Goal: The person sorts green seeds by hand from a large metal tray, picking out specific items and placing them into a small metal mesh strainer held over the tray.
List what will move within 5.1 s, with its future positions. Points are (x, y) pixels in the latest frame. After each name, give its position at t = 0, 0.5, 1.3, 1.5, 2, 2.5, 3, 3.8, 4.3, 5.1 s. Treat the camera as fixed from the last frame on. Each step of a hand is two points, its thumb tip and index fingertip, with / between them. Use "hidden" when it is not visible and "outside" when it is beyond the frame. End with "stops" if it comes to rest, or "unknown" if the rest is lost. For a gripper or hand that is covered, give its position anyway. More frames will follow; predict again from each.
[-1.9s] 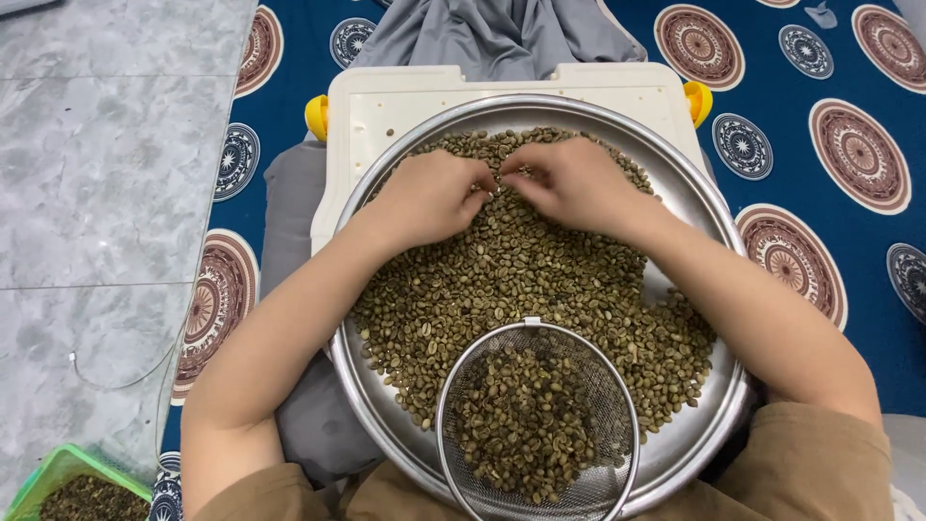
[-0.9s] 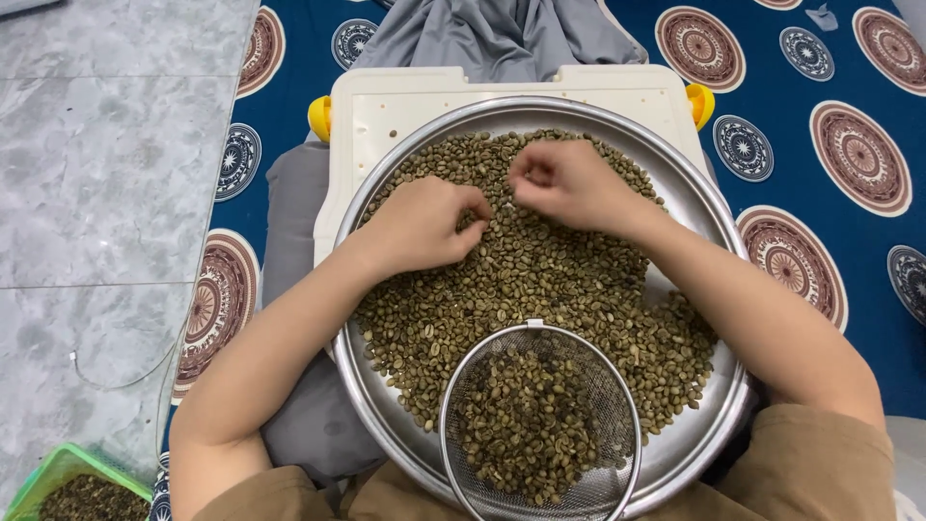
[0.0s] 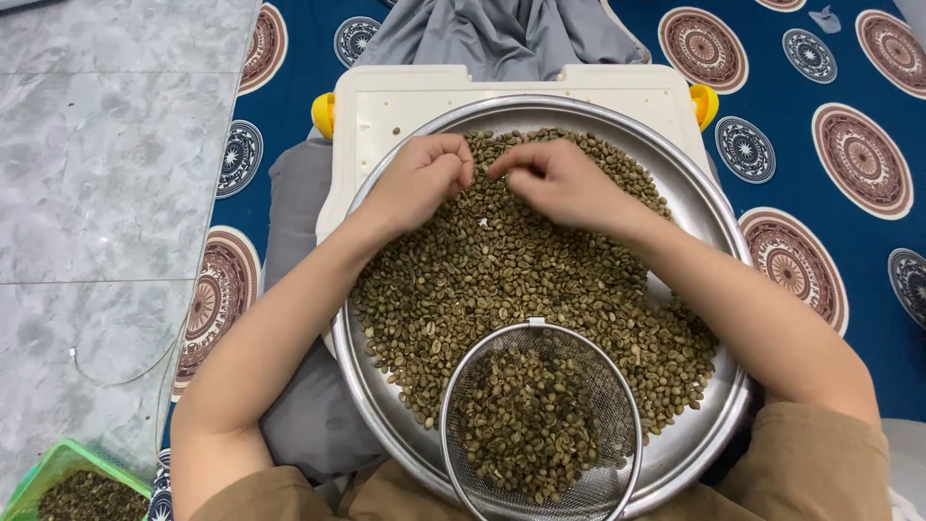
left hand: (457, 169)/(475, 185) (468, 195)/(477, 192) (456, 149)/(462, 158) (459, 168)/(468, 188) (468, 205)/(475, 206) (470, 198)/(471, 193) (473, 200)/(464, 202) (462, 162)/(468, 166) (499, 136)/(512, 153) (505, 166)/(497, 161)
right hand: (519, 175)/(497, 179) (515, 189)/(501, 195) (503, 190)/(488, 186) (492, 197)/(483, 195) (529, 192)/(532, 194) (539, 197)/(537, 194) (550, 196)/(551, 193) (550, 169)/(548, 171) (553, 182)/(546, 184) (578, 110)/(571, 113)

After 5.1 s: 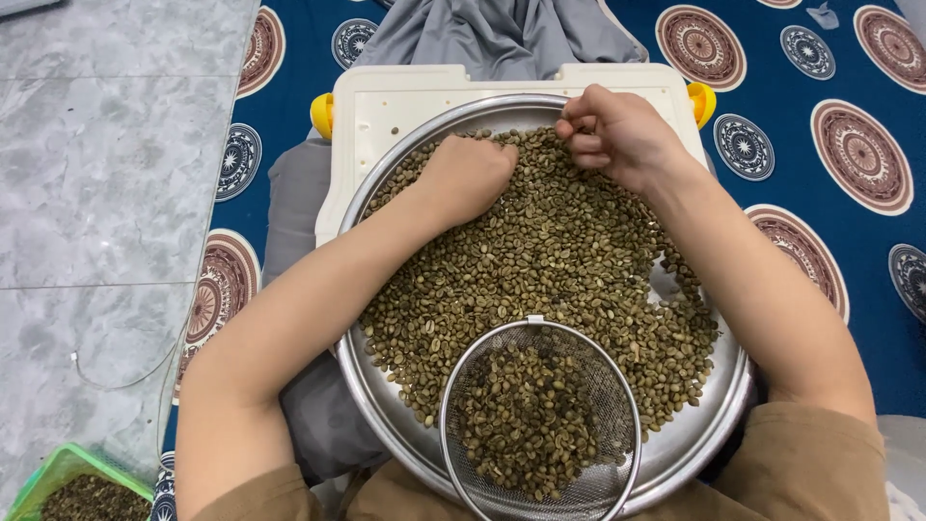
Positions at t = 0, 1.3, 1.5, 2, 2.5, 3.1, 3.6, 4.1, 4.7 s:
left hand: (502, 165)/(495, 160) (487, 139)/(483, 138) (482, 97)/(483, 131) (417, 153)/(390, 155) (547, 205)/(521, 212) (463, 183)/(466, 187) (461, 189)/(461, 192) (466, 192)/(469, 186) (447, 163)/(458, 184)
right hand: (575, 108)/(568, 111) (521, 169)/(524, 167) (551, 121)/(549, 131) (553, 119)/(532, 131) (553, 135)/(536, 135) (516, 193)/(503, 189) (510, 192)/(512, 188) (510, 191)/(509, 187) (480, 192)/(463, 184)

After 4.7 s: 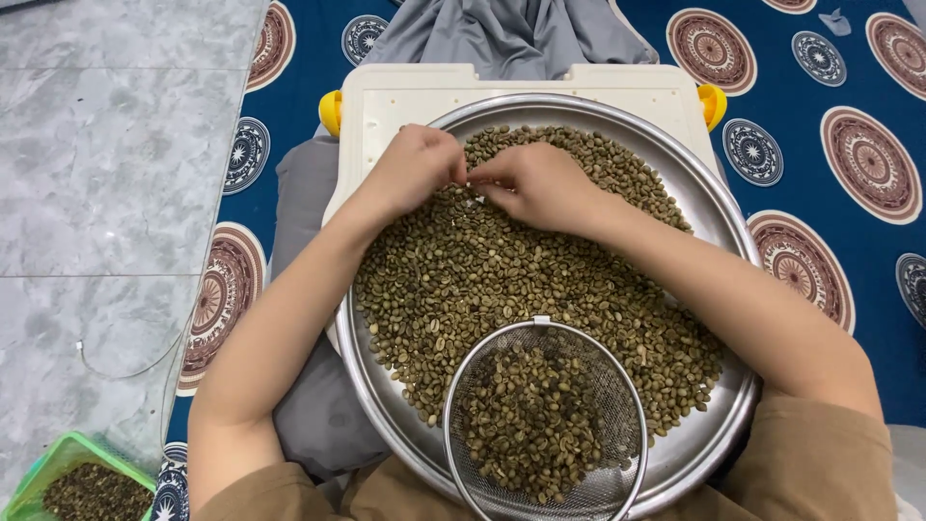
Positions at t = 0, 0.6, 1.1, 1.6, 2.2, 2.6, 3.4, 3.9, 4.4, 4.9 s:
left hand: (454, 160)/(465, 180) (453, 161)/(451, 182) (448, 154)/(447, 174) (458, 186)/(465, 182) (443, 132)/(445, 140) (451, 146)/(457, 158) (467, 131)/(463, 156) (460, 134)/(460, 148) (453, 160)/(442, 157) (440, 162)/(453, 160)
right hand: (487, 189)/(470, 180) (482, 187)/(486, 185) (475, 187)/(478, 181) (528, 145)/(513, 154) (487, 178)/(473, 171) (478, 189)/(469, 183) (480, 157)/(474, 153) (490, 195)/(476, 184) (494, 185)/(488, 187) (495, 202)/(482, 198)

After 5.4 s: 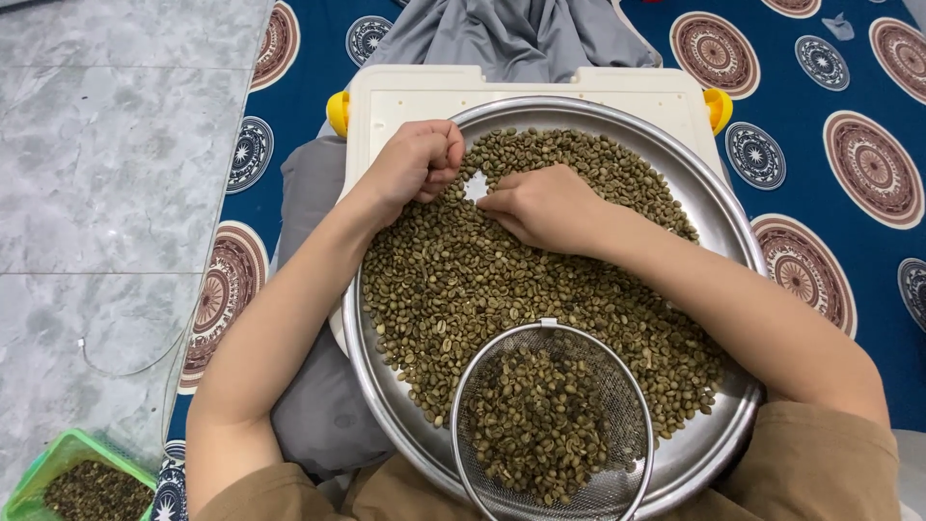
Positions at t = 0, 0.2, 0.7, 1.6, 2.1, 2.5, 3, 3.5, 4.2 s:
left hand: (446, 162)/(460, 162) (445, 161)/(459, 161) (455, 160)/(472, 168) (475, 196)/(477, 188) (468, 160)/(482, 178) (502, 167)/(502, 163) (495, 173)/(498, 169) (516, 177)/(505, 168) (493, 143)/(503, 155)
right hand: (496, 211)/(489, 205) (487, 208)/(484, 205) (535, 128)/(531, 135) (543, 183)/(534, 184) (567, 146)/(541, 147) (546, 186)/(532, 180) (551, 189)/(545, 184) (570, 140)/(560, 152) (547, 178)/(539, 173)

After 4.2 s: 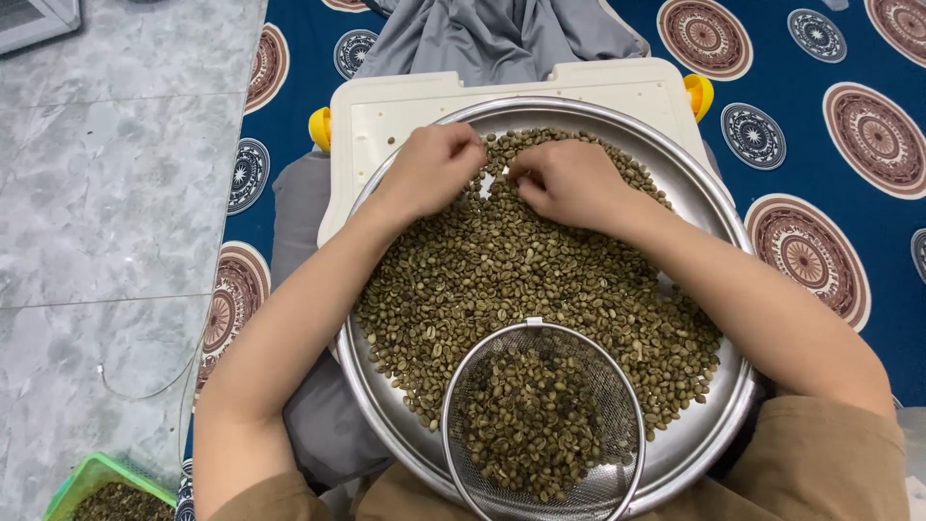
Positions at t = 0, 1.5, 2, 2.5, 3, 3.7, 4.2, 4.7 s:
left hand: (469, 152)/(481, 163) (466, 142)/(465, 143) (474, 150)/(486, 155) (480, 167)/(477, 176) (477, 166)/(477, 171) (476, 166)/(481, 162) (501, 166)/(490, 168) (492, 167)/(493, 169)
right hand: (526, 182)/(518, 179) (520, 183)/(508, 171) (526, 175)/(523, 173) (544, 187)/(546, 185) (539, 184)/(546, 188) (527, 176)/(526, 172) (551, 114)/(558, 126) (545, 133)/(530, 132)

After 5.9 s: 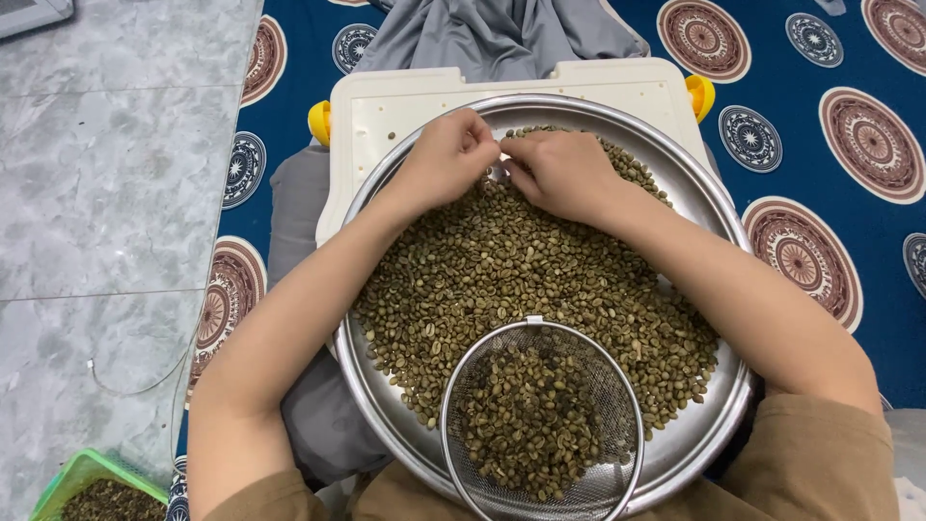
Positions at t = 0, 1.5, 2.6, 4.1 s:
left hand: (489, 150)/(486, 152) (466, 152)/(479, 151) (471, 150)/(465, 160) (478, 147)/(476, 151)
right hand: (516, 163)/(508, 155) (527, 158)/(520, 148) (510, 158)/(502, 156) (516, 138)/(506, 132)

